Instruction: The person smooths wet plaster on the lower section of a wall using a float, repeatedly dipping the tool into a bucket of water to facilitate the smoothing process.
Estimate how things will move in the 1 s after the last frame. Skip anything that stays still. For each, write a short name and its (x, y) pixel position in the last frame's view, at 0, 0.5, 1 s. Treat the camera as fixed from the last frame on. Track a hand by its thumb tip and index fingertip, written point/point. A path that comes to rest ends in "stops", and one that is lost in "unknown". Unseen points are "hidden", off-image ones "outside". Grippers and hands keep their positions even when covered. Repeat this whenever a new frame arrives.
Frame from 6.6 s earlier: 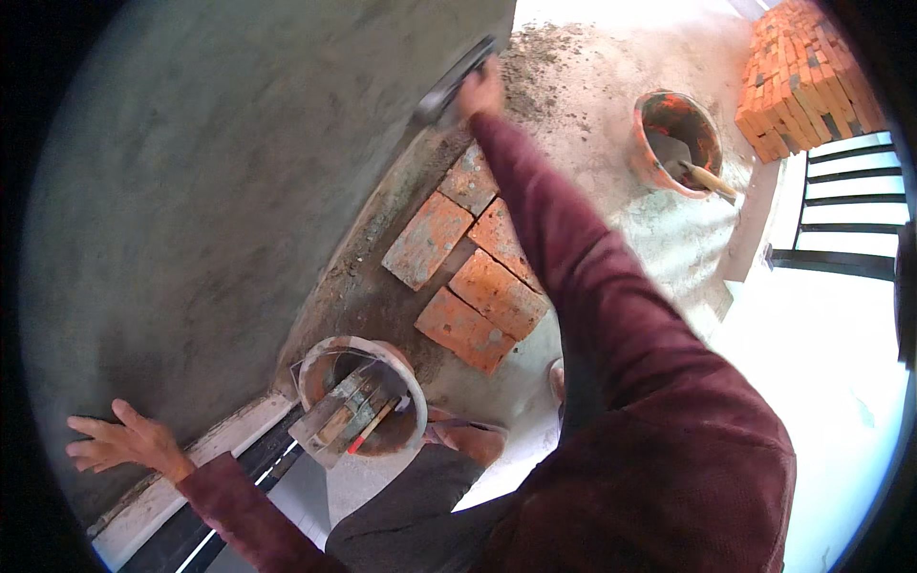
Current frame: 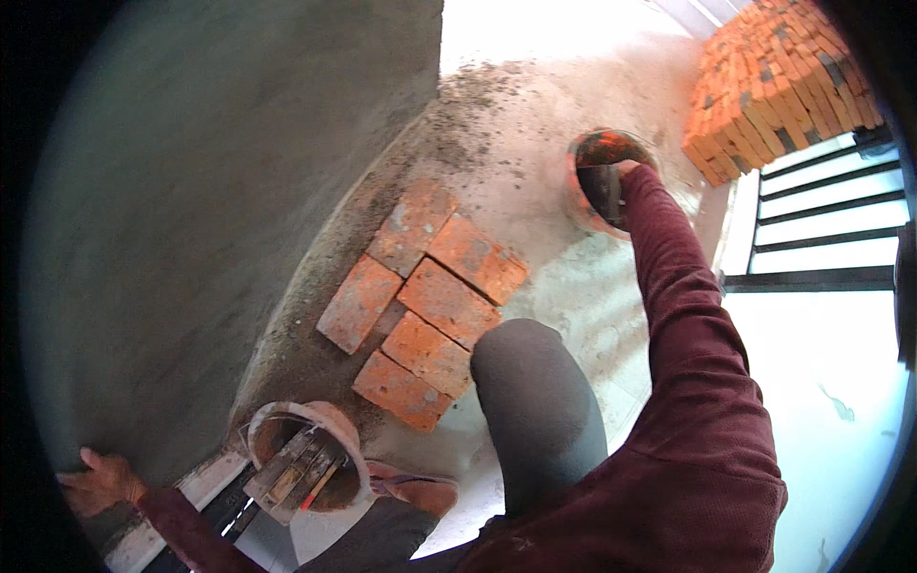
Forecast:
black plastering float: (602, 192) (645, 181) (446, 238)
right hand: (599, 174)/(604, 178) (628, 168)/(625, 167) (473, 230)/(448, 211)

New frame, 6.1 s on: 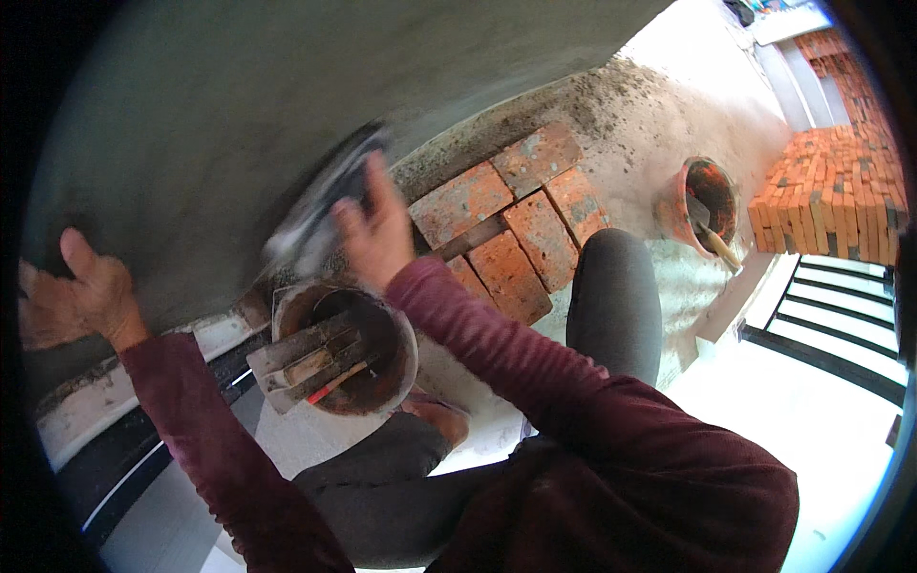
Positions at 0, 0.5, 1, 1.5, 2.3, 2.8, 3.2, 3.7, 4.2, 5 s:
black plastering float: (327, 198) (391, 150) (437, 109) (521, 63) (500, 48) (418, 114) (446, 95) (484, 91) (434, 130) (466, 115)
right hand: (348, 217)/(369, 171) (410, 158)/(446, 131) (462, 112)/(500, 86) (512, 75)/(548, 47) (486, 68)/(511, 27) (425, 116)/(440, 74) (451, 101)/(474, 59) (489, 96)/(521, 70) (441, 126)/(466, 93) (484, 111)/(513, 88)

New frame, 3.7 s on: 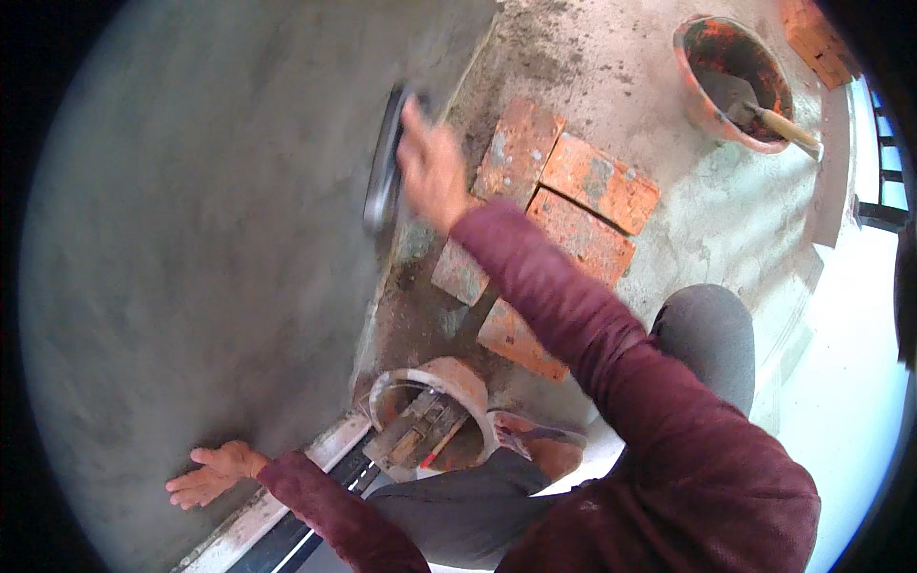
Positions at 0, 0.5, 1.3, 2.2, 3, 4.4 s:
black plastering float: (391, 158) (377, 229) (404, 182) (373, 239) (396, 222) (421, 504)
right hand: (403, 153)/(403, 109) (385, 216)/(377, 175) (422, 160)/(425, 119) (394, 203)/(379, 167) (403, 200)/(398, 156) (389, 500)/(406, 480)

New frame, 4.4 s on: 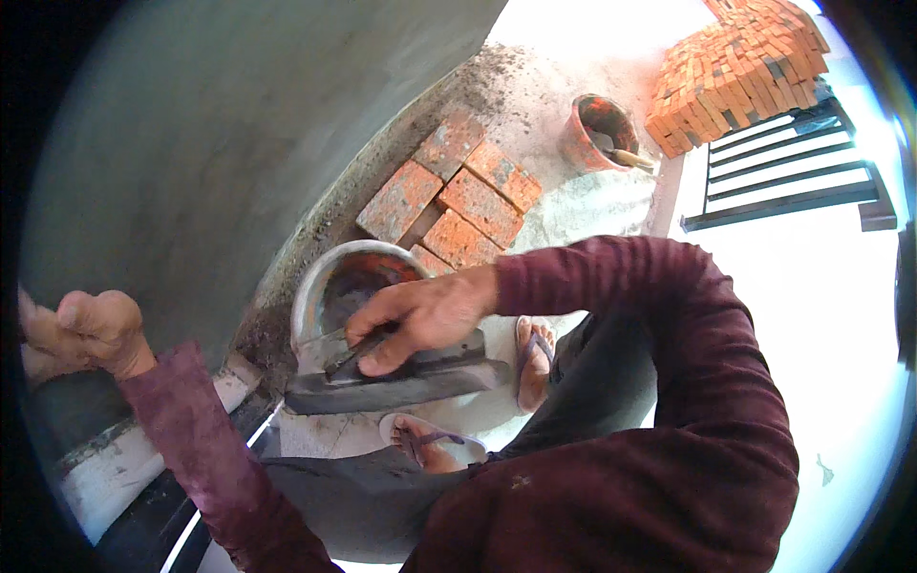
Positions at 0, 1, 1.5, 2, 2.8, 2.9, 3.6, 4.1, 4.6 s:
black plastering float: (401, 381) (666, 260) (686, 283) (602, 303) (279, 185) (305, 165) (313, 161) (379, 102) (399, 104)
pale-rimmed water bucket with wire handle and tools: (365, 308) (606, 267) (611, 276) stops
right hand: (365, 372)/(368, 364) (689, 242)/(669, 236) (695, 268)/(693, 270) (614, 305)/(611, 302) (296, 192)/(327, 149) (311, 173)/(344, 136) (318, 176)/(343, 136) (385, 106)/(406, 81) (399, 113)/(418, 96)

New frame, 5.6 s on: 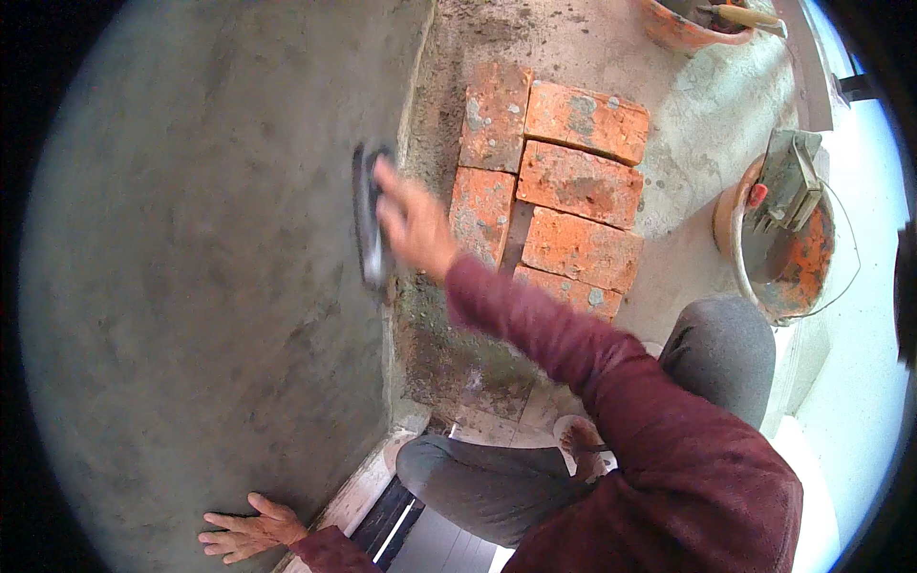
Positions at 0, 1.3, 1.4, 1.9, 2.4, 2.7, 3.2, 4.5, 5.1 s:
black plastering float: (372, 215) (414, 33) (409, 34) (383, 122) (542, 224) (789, 248) (835, 232) (377, 390) (381, 336)
right hand: (385, 208)/(382, 166) (426, 15)/outside (421, 17)/outside (395, 108)/(399, 71) (555, 220)/(533, 117) (775, 248)/(777, 227) (850, 224)/(832, 189) (383, 376)/(393, 342) (394, 331)/(390, 294)

